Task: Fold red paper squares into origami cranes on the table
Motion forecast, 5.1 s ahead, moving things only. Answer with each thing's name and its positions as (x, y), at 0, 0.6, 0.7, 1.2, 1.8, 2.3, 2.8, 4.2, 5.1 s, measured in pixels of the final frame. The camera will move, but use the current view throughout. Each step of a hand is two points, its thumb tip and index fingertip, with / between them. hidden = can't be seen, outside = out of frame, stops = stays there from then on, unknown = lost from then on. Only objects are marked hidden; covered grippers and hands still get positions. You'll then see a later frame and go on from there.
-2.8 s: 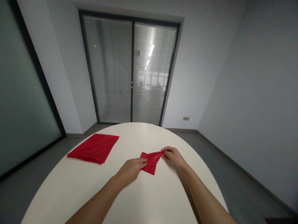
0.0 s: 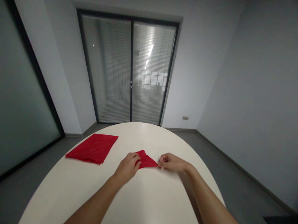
left hand: (139, 162)/(142, 161) (142, 164)/(145, 160) (142, 164)/(145, 161) (139, 163)/(145, 162) (144, 173)/(145, 159) (143, 169)/(146, 162) (140, 164)/(144, 164) (135, 157)/(136, 152) (141, 167)/(145, 157)
right hand: (159, 167)/(161, 168) (159, 159)/(156, 156) (154, 156)/(149, 154) (146, 164)/(144, 154) (147, 161)/(147, 151) (147, 173)/(147, 154) (149, 170)/(147, 157) (146, 163)/(143, 157) (147, 169)/(146, 154)

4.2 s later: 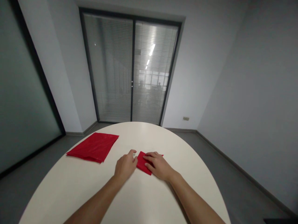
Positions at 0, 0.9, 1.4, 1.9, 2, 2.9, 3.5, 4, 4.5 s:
folded red origami paper: (144, 162) (146, 156) (145, 155) (145, 155) (145, 155) (144, 154) (142, 156) stops
left hand: (135, 156)/(136, 152) (141, 167)/(145, 157) (141, 166)/(145, 162) (140, 164)/(142, 165) (140, 164)/(142, 164) (141, 166)/(148, 163) (141, 167)/(146, 160) (141, 165)/(145, 160) (140, 163)/(142, 164)
right hand: (146, 163)/(143, 157) (147, 169)/(146, 154) (149, 164)/(146, 160) (151, 160)/(147, 157) (152, 158)/(148, 155) (147, 159)/(145, 155) (146, 168)/(144, 154) (146, 165)/(142, 158) (148, 164)/(142, 159)

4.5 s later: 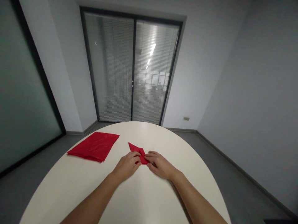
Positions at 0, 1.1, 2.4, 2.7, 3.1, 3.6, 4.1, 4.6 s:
left hand: (140, 162)/(142, 163) (139, 165)/(144, 163) (135, 157)/(139, 153) (134, 156)/(138, 153) (135, 155)/(140, 151) (134, 156)/(138, 151) (140, 160)/(139, 161) (142, 164)/(142, 162)

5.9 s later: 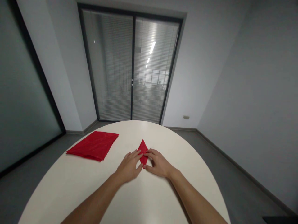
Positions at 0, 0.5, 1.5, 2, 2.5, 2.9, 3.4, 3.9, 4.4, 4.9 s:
left hand: (141, 164)/(144, 154) (142, 165)/(143, 154) (142, 161)/(143, 152) (142, 163)/(142, 153) (142, 163)/(143, 153) (141, 159)/(141, 151) (140, 158)/(140, 149) (142, 158)/(139, 148) (141, 160)/(140, 149) (139, 159)/(141, 151)
right hand: (145, 166)/(143, 155) (147, 162)/(145, 152) (147, 159)/(147, 152) (149, 157)/(148, 157) (152, 162)/(147, 159) (150, 160)/(149, 161) (152, 158)/(152, 159) (152, 158)/(149, 158) (153, 156)/(152, 157) (151, 161)/(148, 158)

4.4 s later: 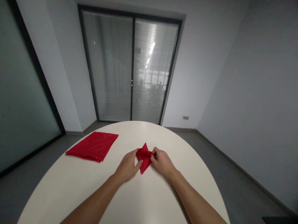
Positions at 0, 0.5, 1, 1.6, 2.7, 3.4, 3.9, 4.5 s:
folded red origami paper: (144, 157) (143, 158) (144, 162) (145, 165) (148, 154) (146, 157) (146, 156) (148, 162)
left hand: (140, 160)/(140, 149) (139, 160)/(141, 152) (138, 154)/(140, 155) (139, 156)/(142, 156) (141, 160)/(141, 163) (144, 159)/(143, 160) (138, 156)/(140, 147) (140, 159)/(142, 155)
right hand: (153, 156)/(152, 157) (151, 161)/(148, 159) (150, 154)/(149, 153) (150, 150)/(146, 151) unknown

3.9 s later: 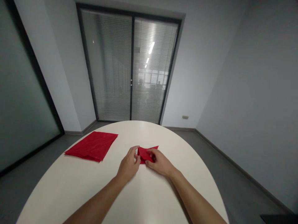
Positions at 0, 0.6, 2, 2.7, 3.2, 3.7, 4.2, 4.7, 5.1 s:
folded red origami paper: (145, 156) (148, 162) (147, 165) (151, 168) (151, 167) (148, 164) (145, 163) stops
left hand: (138, 156)/(139, 147) (139, 158)/(141, 155) (141, 154)/(143, 161) (143, 158)/(147, 161) (145, 159)/(145, 164) (140, 156)/(141, 161) (138, 159)/(139, 156) (140, 160)/(142, 150) (140, 161)/(142, 158)
right hand: (148, 162)/(146, 154) (155, 159)/(148, 158) (150, 154)/(149, 147) (148, 159)/(146, 156) (149, 152)/(147, 149) (154, 148)/(150, 148) (150, 161)/(148, 153) (149, 161)/(149, 159) (149, 160)/(146, 158)

